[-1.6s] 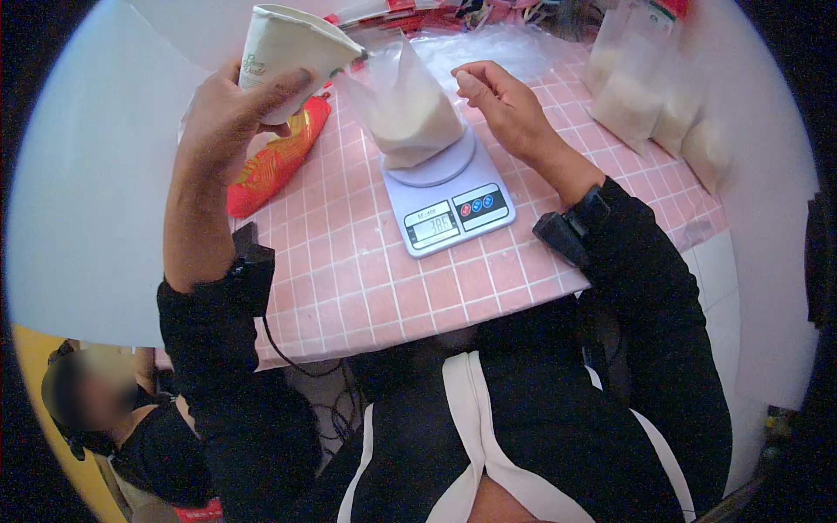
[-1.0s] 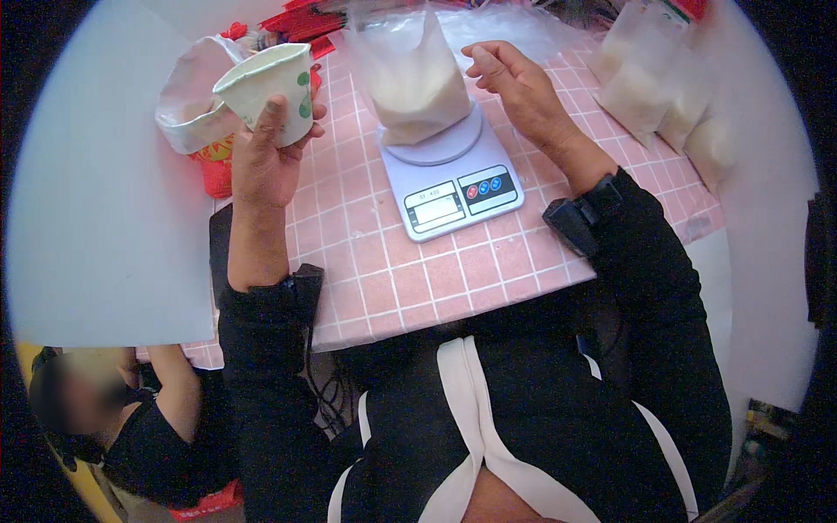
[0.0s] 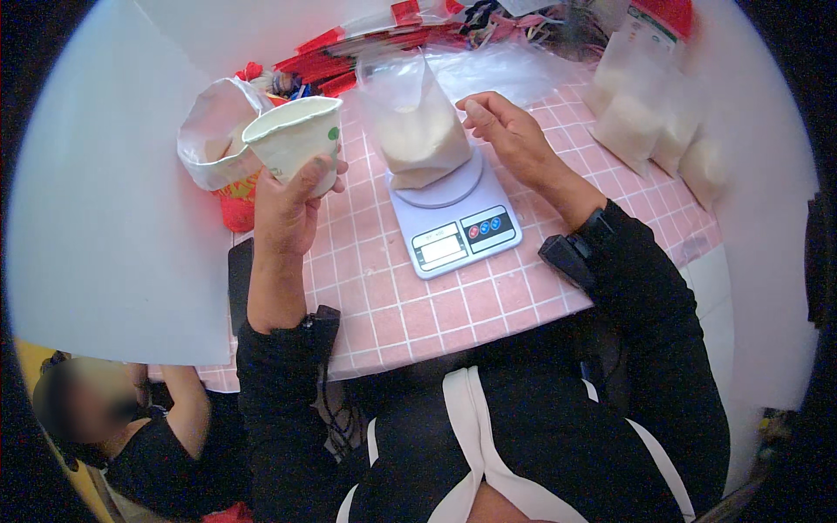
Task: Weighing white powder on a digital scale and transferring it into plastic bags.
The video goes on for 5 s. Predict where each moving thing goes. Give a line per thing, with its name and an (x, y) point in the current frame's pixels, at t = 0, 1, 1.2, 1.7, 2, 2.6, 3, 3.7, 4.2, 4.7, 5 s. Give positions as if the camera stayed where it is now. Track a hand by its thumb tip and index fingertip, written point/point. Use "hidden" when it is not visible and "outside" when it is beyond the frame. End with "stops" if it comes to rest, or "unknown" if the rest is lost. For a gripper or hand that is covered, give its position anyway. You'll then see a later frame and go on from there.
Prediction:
white paper cup with green print: (298, 144) (343, 172) (353, 173) (337, 185) stops
clear plastic bag of white powder: (418, 131) (418, 131) (418, 131) (418, 131) (423, 131) (424, 126) (405, 137) (405, 155) (396, 155) (393, 146) (389, 143)
left hand: (320, 155)/(314, 129) (366, 188)/(358, 159) (373, 190)/(364, 161) (319, 178)/(289, 146) (348, 169)/(306, 132) (448, 169)/(412, 133) (439, 174)/(416, 140) (425, 162)/(419, 131) (417, 160)/(419, 124) (418, 154)/(418, 126) (415, 151)/(415, 126)
right hand: (469, 107)/(463, 109) (468, 109)/(462, 111) (469, 110)/(464, 111) (449, 146)/(450, 109) (455, 178)/(448, 123) (454, 185)/(446, 135) (444, 193)/(440, 132) (480, 132)/(472, 134) (470, 112)/(477, 108) (458, 92)/(466, 82) (442, 90)/(447, 76)

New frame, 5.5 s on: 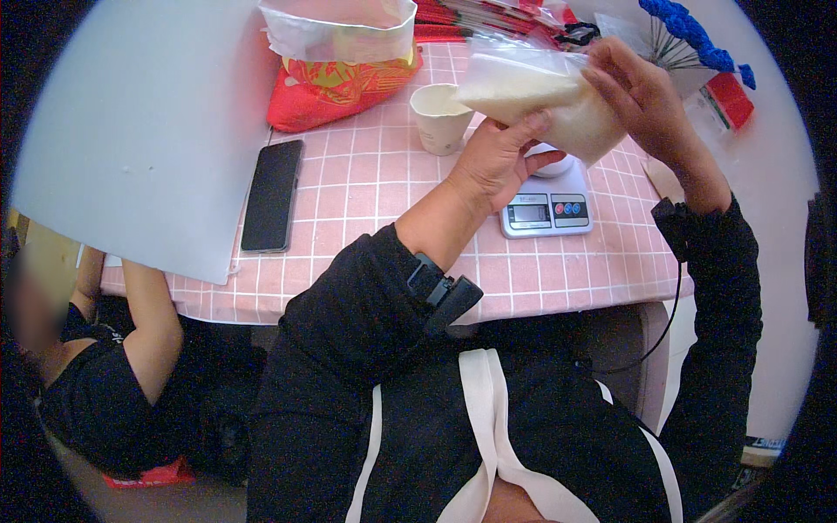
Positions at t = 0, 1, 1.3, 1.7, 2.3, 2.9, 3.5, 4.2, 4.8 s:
left hand: (546, 116)/(543, 96) (544, 112)/(543, 95) (543, 112)/(545, 94) (543, 112)/(544, 96) (549, 121)/(542, 106) (560, 154)/(542, 113) (546, 131)/(519, 73) (513, 75)/(509, 78) (538, 111)/(510, 76)
right hand: (591, 72)/(594, 65) (582, 61)/(589, 55) (581, 60)/(590, 53) (581, 63)/(591, 59) (594, 95)/(600, 93) (589, 115)/(585, 108) (571, 122)/(567, 108) (584, 112)/(580, 111) (581, 122)/(579, 116)

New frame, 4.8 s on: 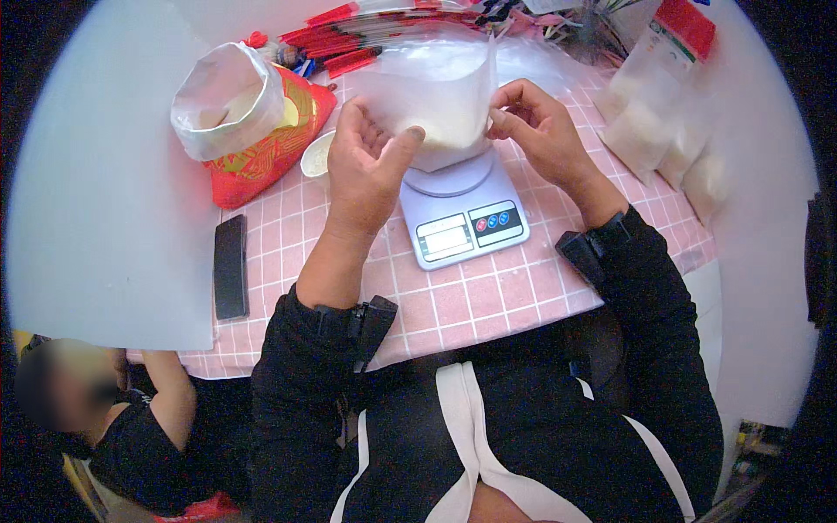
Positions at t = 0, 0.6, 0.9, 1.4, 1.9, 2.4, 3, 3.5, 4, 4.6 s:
white paper cup with green print: (316, 157) (316, 157) (316, 157) (316, 157) (316, 157) (339, 162) (339, 161) (292, 147) (279, 51) (317, 29)
left hand: (419, 129)/(388, 99) (397, 113)/(401, 119) (393, 121)/(392, 118) (404, 127)/(376, 97) (306, 122)/(281, 105) (364, 199)/(346, 160) (365, 183)/(350, 145) (313, 174)/(309, 132) (292, 81)/(280, 52) (317, 59)/(306, 39)
right hand: (492, 115)/(490, 108) (485, 114)/(482, 108) (481, 118)/(480, 114) (491, 138)/(478, 97) (484, 126)/(480, 81) (484, 126)/(481, 86) (483, 131)/(478, 89) (479, 138)/(474, 93) stops

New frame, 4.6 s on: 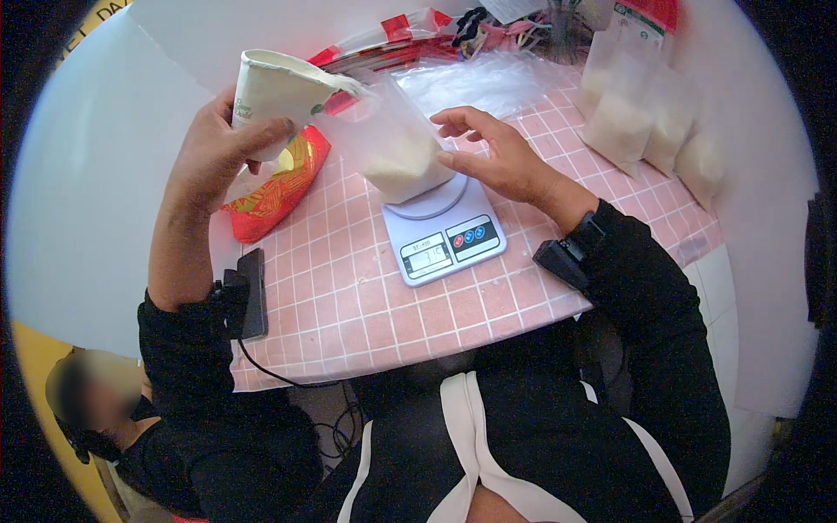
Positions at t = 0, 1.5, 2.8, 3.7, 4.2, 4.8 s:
white paper cup with green print: (279, 98) (259, 154) (272, 94) (278, 168) (299, 179) (250, 133)
left hand: (285, 121)/(280, 101) (267, 159)/(266, 135) (288, 119)/(277, 100) (287, 178)/(282, 151) (318, 192)/(309, 162) (265, 144)/(259, 124)
right hand: (444, 159)/(438, 118) (453, 132)/(441, 117) (448, 142)/(439, 121) stops

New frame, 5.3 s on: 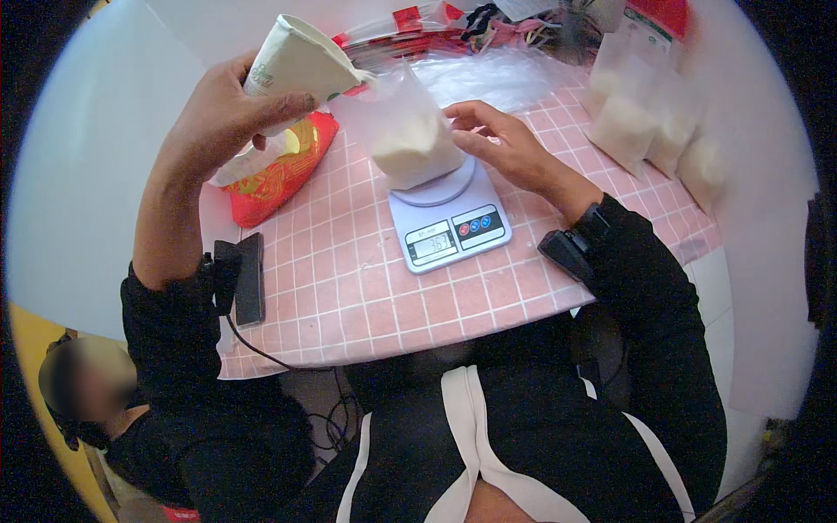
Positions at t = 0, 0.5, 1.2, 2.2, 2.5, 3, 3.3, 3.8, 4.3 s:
white paper cup with green print: (297, 68) (301, 63) (278, 115) (334, 177) (334, 178) (281, 140) (280, 96) (299, 67) (300, 65)
left hand: (309, 100)/(297, 76) (312, 98)/(301, 73) (284, 127)/(293, 107) (352, 193)/(348, 158) (351, 192)/(345, 158) (307, 156)/(294, 126) (297, 115)/(292, 94) (311, 96)/(297, 78) (309, 104)/(296, 72)

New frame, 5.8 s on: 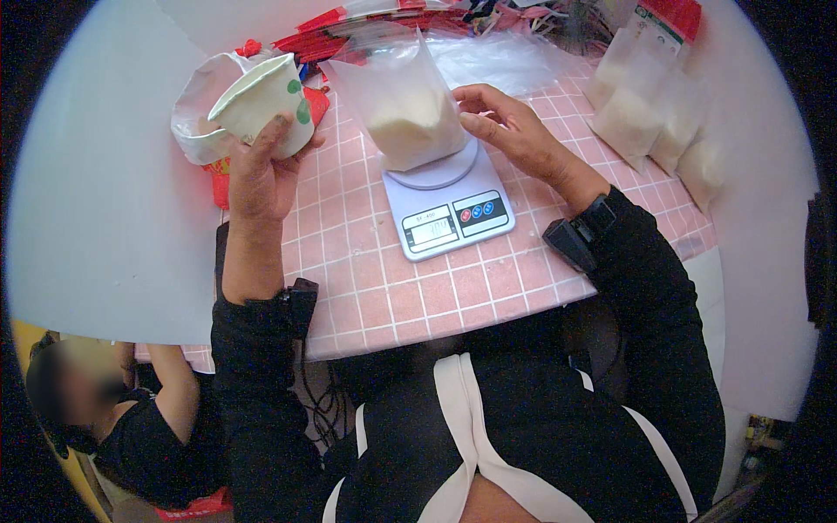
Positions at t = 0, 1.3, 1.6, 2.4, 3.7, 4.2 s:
white paper cup with green print: (267, 105) (317, 157) (326, 162) (319, 172) stops
clear plastic bag of white powder: (407, 114) (407, 114) (407, 114) (427, 116) (684, 157) (684, 157)
left hand: (280, 117)/(270, 92) (342, 171)/(332, 146) (344, 172)/(332, 144) (307, 154)/(304, 122) (319, 156)/(315, 130) (324, 154)/(311, 129)
right hand: (462, 120)/(452, 99) (464, 122)/(454, 99) (465, 119)/(458, 95) (424, 83)/(435, 76) (722, 148)/(740, 142) (584, 108)/(586, 90)

